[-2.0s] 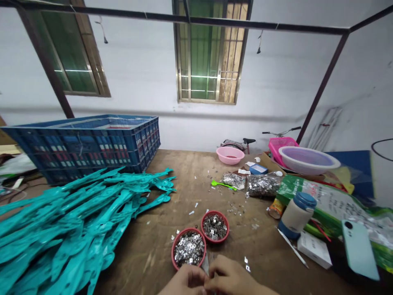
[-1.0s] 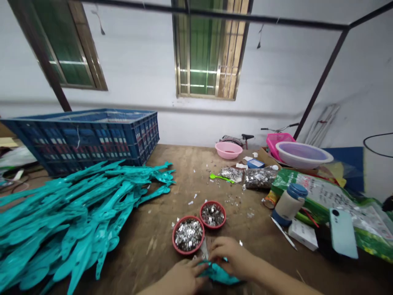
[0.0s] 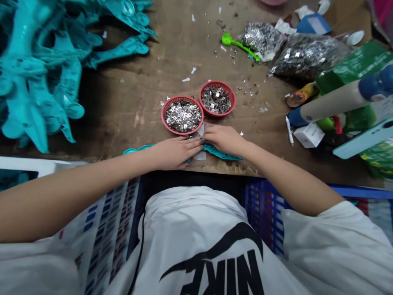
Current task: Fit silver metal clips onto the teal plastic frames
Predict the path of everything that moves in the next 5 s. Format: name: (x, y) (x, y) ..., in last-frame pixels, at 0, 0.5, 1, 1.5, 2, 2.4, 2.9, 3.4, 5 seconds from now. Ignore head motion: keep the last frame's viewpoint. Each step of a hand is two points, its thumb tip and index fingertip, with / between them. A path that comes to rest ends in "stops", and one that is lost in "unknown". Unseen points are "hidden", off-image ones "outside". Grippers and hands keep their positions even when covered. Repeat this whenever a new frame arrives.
teal plastic frame: (195, 148) (194, 148) (194, 147) (194, 147) (192, 145) (192, 144) (193, 143) (193, 144) (186, 153)
left hand: (187, 161)/(202, 147) (188, 162)/(203, 148) (187, 162)/(203, 147) (186, 161)/(203, 147) (188, 158)/(198, 144) (187, 159)/(198, 146) (187, 159)/(197, 145) (187, 159)/(197, 146) (205, 141)/(201, 143)
right hand: (205, 139)/(203, 141) (205, 142)/(204, 143) (205, 142)/(202, 143) (206, 141)/(201, 142) (209, 140)/(203, 142) (211, 141)/(206, 143) (215, 137)/(205, 136) (211, 135)/(206, 132) (202, 141)/(195, 142)

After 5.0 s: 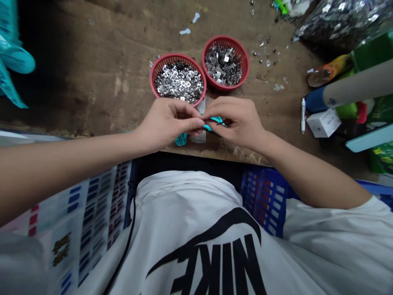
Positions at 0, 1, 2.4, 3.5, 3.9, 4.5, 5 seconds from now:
teal plastic frame: (182, 134) (189, 127) (192, 125) stops
left hand: (207, 120)/(201, 123) (191, 149)/(196, 148) (188, 146)/(191, 145) (187, 147)/(190, 147) (188, 147)/(190, 147) (189, 147)/(188, 145) (188, 146)/(189, 144)
right hand: (203, 121)/(194, 121) (211, 128)/(207, 131) (217, 125)/(213, 126) (213, 126)/(211, 131) stops

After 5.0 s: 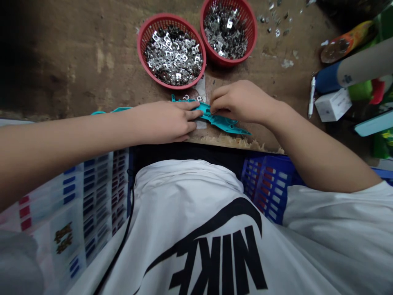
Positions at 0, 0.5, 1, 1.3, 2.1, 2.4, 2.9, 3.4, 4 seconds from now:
small red and yellow screwdriver: hidden hidden hidden hidden (230, 80) (218, 86) (226, 85) (233, 75) (233, 75)
right hand: (213, 109)/(210, 115) (222, 103)/(206, 90) (211, 109)/(200, 111) (209, 106)/(205, 112) (225, 87)/(219, 84) (206, 97)/(199, 89) (216, 86)/(208, 80) (211, 115)/(210, 116) (204, 123)/(202, 102)

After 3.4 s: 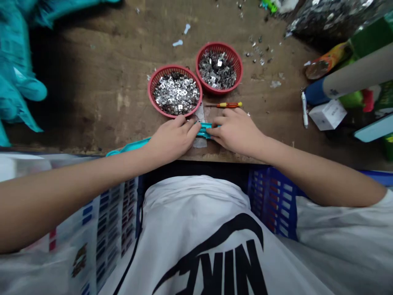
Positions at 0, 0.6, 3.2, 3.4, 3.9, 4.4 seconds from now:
teal plastic frame: (194, 131) (187, 129) (273, 69) (272, 53) stops
teal plastic frame: hidden hidden hidden hidden (206, 120) (204, 134)
right hand: (210, 134)/(210, 135) (206, 141)/(202, 123) (290, 56)/(269, 55) unknown

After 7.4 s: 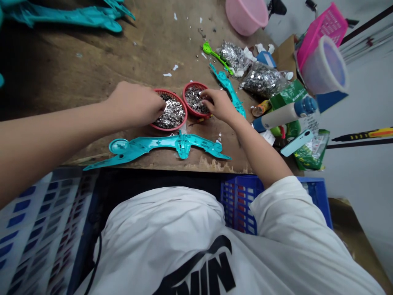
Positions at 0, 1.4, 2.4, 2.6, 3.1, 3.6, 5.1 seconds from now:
left hand: (164, 104)/(150, 116) (216, 141)/(197, 137) (211, 138)/(189, 129) (210, 135)/(191, 129) (196, 109)/(186, 104) (181, 114)/(188, 108) (185, 158)/(182, 160)
right hand: (204, 102)/(197, 97) (195, 141)/(198, 131) (190, 138)/(194, 138) (189, 142)/(195, 141) (209, 114)/(216, 115) (198, 131)/(203, 133) (207, 130)/(199, 126)

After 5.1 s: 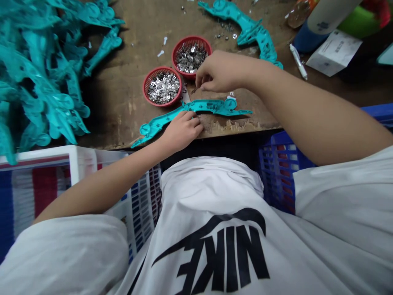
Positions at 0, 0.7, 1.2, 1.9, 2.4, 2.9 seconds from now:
teal plastic frame: (191, 108) (191, 108) (192, 110) (190, 110) (189, 111) (183, 119)
silver metal clip: hidden (176, 98) (216, 104) (214, 101) (213, 103) hidden
left hand: (198, 127)/(198, 131) (179, 99)/(172, 101) (184, 141)/(199, 127) (182, 141)/(197, 126) (183, 142)/(196, 126) (170, 100)/(171, 106)
right hand: (202, 85)/(196, 87) (181, 104)/(173, 102) (214, 107)/(217, 106) (208, 106)/(214, 104) (212, 105)/(214, 105) (212, 111)/(211, 117)

